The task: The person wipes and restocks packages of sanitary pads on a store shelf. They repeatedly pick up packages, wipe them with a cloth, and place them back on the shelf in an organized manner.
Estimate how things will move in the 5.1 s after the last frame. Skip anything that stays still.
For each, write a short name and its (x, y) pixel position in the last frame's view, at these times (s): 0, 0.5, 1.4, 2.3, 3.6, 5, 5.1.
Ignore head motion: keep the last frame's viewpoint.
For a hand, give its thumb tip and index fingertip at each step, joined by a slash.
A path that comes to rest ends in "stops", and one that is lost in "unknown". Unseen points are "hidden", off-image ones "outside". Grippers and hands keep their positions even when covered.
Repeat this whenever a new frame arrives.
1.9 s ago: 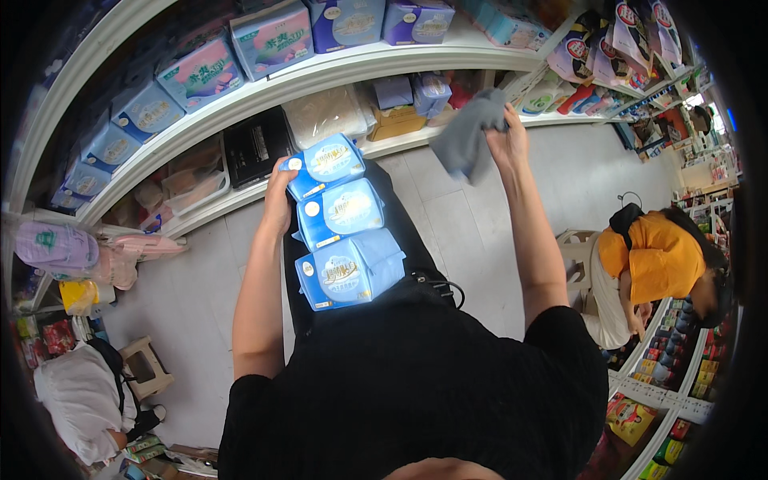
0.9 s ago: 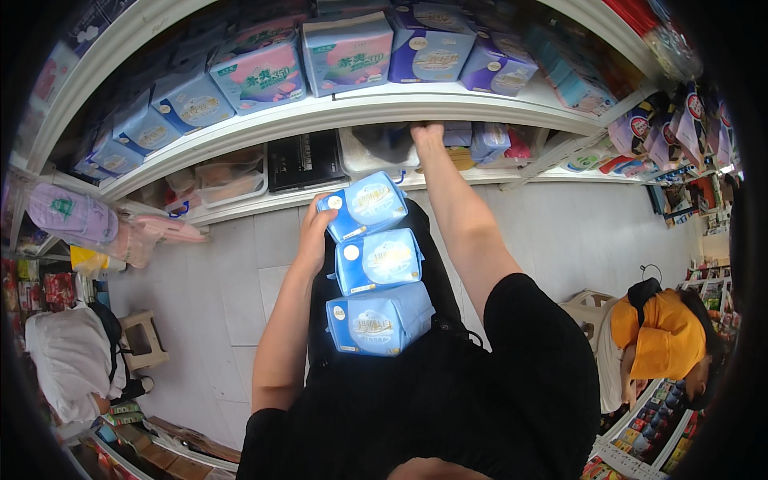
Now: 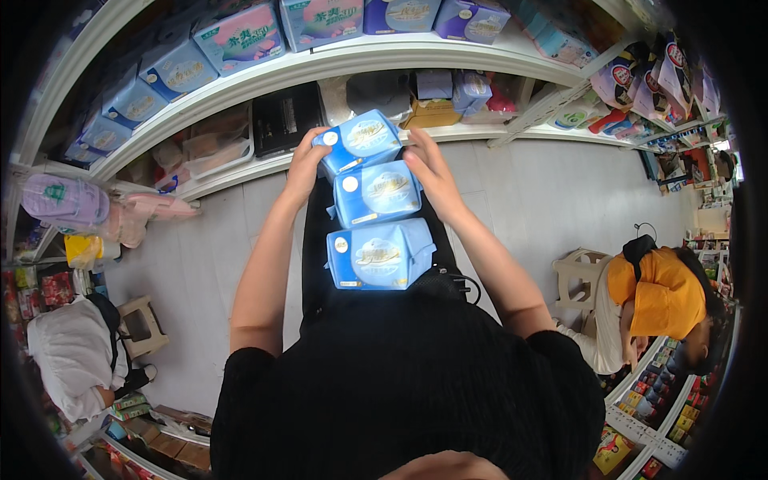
blue sanitary pad pack: (359, 142) (349, 143) (359, 143) (354, 146) (360, 133) (534, 32) (528, 27)
blue sanitary pad pack: (376, 193) (376, 193) (367, 195) (368, 197) (372, 184) (544, 67) (539, 61)
left hand: (327, 147)/(333, 133) (313, 143)/(324, 132) (320, 137)/(332, 132) (309, 181)/(313, 158) (320, 156)/(319, 147) (509, 30)/(505, 36) (501, 31)/(497, 40)
right hand: (403, 160)/(413, 127) (429, 152)/(422, 142) (411, 145)/(396, 132) (406, 147)/(382, 148) (408, 145)/(391, 136) (581, 64)/(554, 54) (585, 67)/(559, 54)

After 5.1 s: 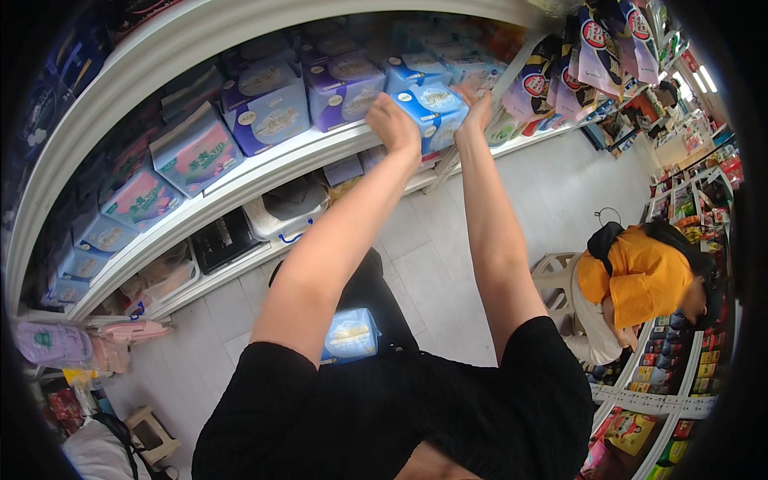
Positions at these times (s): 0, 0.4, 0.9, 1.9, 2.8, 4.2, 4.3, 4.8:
blue sanitary pad pack: (416, 71) (412, 63) (403, 59) hidden hidden hidden hidden hidden
blue sanitary pad pack: (432, 112) (432, 98) (423, 83) (405, 79) (396, 55) (396, 55) (396, 55) hidden
blue sanitary pad pack: (349, 335) (349, 335) (349, 335) (349, 335) (370, 224) (413, 92) (406, 93) (398, 82)
left hand: (384, 92)/(386, 100) (404, 78)/(407, 79) (425, 102)/(415, 81) (360, 135)/(371, 108) (317, 333)/(306, 302) (364, 75)/(353, 63) (351, 74)/(347, 56) (353, 119)/(362, 103)
right hand: (490, 89)/(460, 84) (474, 86)/(463, 78) (425, 98)/(459, 92) (396, 96)/(418, 71) (390, 250)/(376, 202) (430, 112)/(412, 66) (424, 107)/(402, 64) (405, 93)/(392, 52)

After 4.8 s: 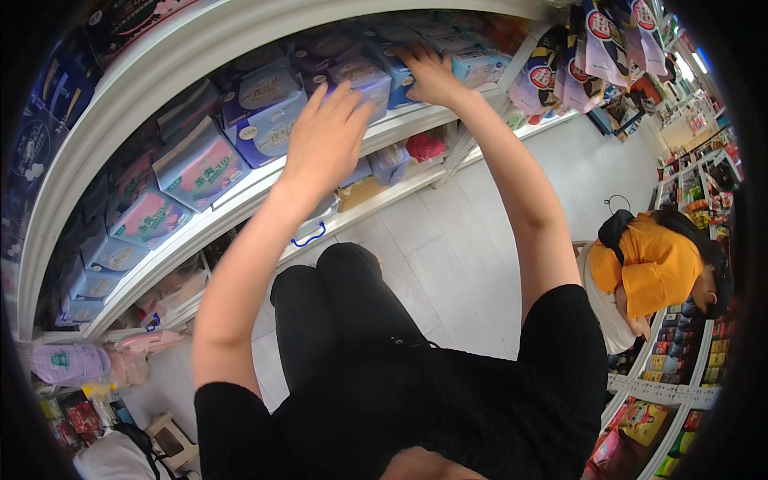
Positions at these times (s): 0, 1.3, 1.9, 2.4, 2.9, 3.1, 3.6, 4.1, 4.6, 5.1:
blue sanitary pad pack: (403, 79) (419, 81) stops
purple sanitary pad pack: (390, 163) (384, 207) (318, 319) (324, 318) (287, 319) (307, 318) (331, 330) (330, 311) (337, 333) (337, 340)
purple sanitary pad pack: (358, 172) (358, 172) (358, 172) (369, 166) (358, 319) (351, 326) (350, 326) (353, 309) (315, 355) (316, 355)
left hand: (361, 123)/(369, 106) (388, 275)/(376, 230) (295, 330)/(277, 301) (324, 336)/(276, 306) (307, 338)/(245, 337) (339, 357)/(281, 334) (321, 359)/(307, 291) (313, 316)/(307, 295) (318, 334)/(284, 299) (325, 342)/(285, 299)
right hand: (411, 90)/(395, 49) (396, 210)/(407, 198) (361, 160)/(372, 146) (385, 139)/(384, 146) (398, 300)/(391, 269) (379, 302)/(378, 268) (376, 286)/(373, 258) (401, 238)/(387, 206) (351, 282)/(330, 259) (355, 281)/(333, 258)

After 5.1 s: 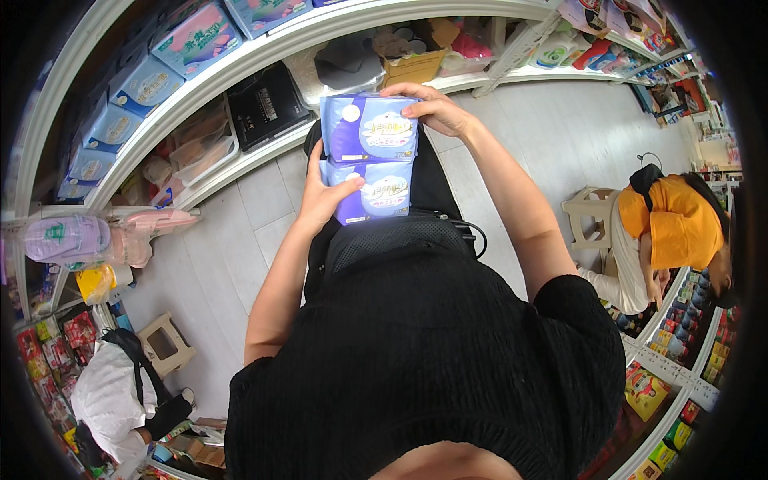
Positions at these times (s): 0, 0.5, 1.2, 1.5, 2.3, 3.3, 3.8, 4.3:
purple sanitary pad pack: (370, 192) (316, 152) (348, 127) (357, 132) (367, 121) (370, 132) (370, 131) (381, 122)
purple sanitary pad pack: (370, 128) (405, 141) (360, 190) (374, 188) (374, 188) (381, 191) (385, 183) (402, 172)
left hand: (361, 181)/(322, 139) (293, 149)/(267, 130) (329, 120)/(308, 108) (334, 125)/(323, 115) (344, 174)/(319, 129) (360, 165)/(333, 118) (317, 110)/(349, 113) (354, 123)/(362, 108)
right hand: (405, 114)/(383, 96) (437, 102)/(415, 65) (389, 156)/(387, 120) (388, 131)/(391, 109) (400, 164)/(409, 109) (415, 211)/(408, 161) (401, 217)/(420, 133) (411, 202)/(424, 144)

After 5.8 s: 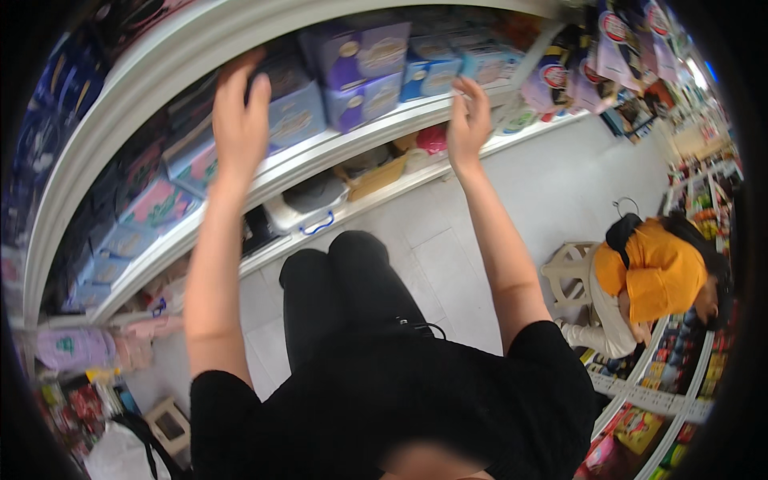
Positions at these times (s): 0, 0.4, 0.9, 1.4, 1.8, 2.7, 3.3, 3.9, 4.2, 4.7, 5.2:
gray and blue cloth: (312, 192) (302, 200) (306, 254) (302, 269) (298, 309) (308, 318) (307, 304) (309, 329) (319, 305) (324, 290) (302, 345)
small light blue and pink pack: (492, 65) (492, 65) (492, 65) (476, 65) (479, 74) (347, 331) (347, 318) (342, 307) (360, 320) (355, 314) (346, 303)
left hand: (263, 80)/(260, 58) (304, 301)/(311, 297) (267, 236)/(295, 230) (263, 253)/(298, 236) (251, 297)/(291, 277) (285, 307)/(288, 285) (291, 283)/(301, 267) (291, 308)/(290, 296) (329, 320)/(318, 294) (329, 320)/(323, 299) (307, 309)/(318, 292)
right hand: (446, 95)/(456, 80) (316, 176)/(324, 160) (301, 301)/(292, 294) (491, 65)/(478, 38) (500, 84)/(494, 55) (347, 350)/(344, 305) (357, 335)/(348, 287) (348, 318)/(356, 275) (345, 333)/(346, 292) (348, 335)/(345, 299) (359, 312)/(361, 280)

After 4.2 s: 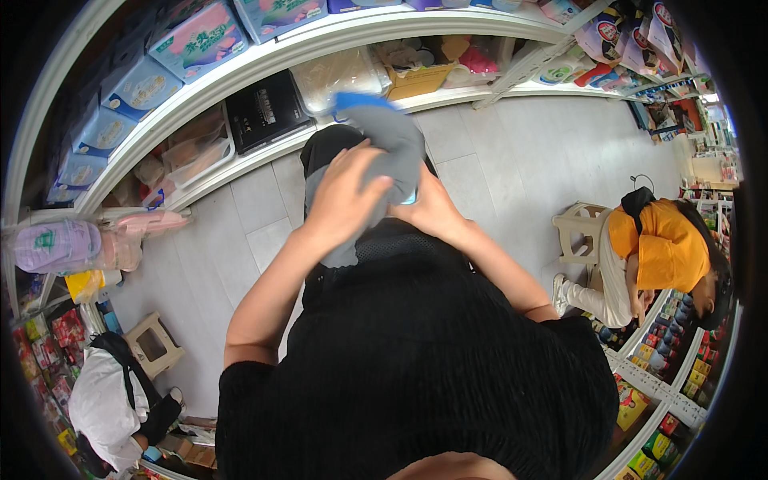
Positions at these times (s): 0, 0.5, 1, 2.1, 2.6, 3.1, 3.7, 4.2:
gray and blue cloth: (378, 150) (391, 130) (330, 217) (361, 215) (346, 185) stops
small light blue and pink pack: (406, 192) (404, 181) (400, 164) (360, 173) (570, 25) (540, 14) (544, 5) (544, 5)
left hand: (382, 173)/(372, 145) (383, 171)/(382, 146) (345, 175)/(357, 163) (338, 169)/(353, 164) (337, 184)/(348, 185) (333, 201)/(339, 193) (352, 208)/(349, 191) (343, 206)/(346, 201)
right hand: (386, 203)/(397, 158) (391, 204)/(397, 160) (416, 171)/(417, 146) (374, 207)/(397, 170) (576, 38)/(582, 31) (545, 23)/(559, 19) (572, 8)/outside (568, 11)/outside

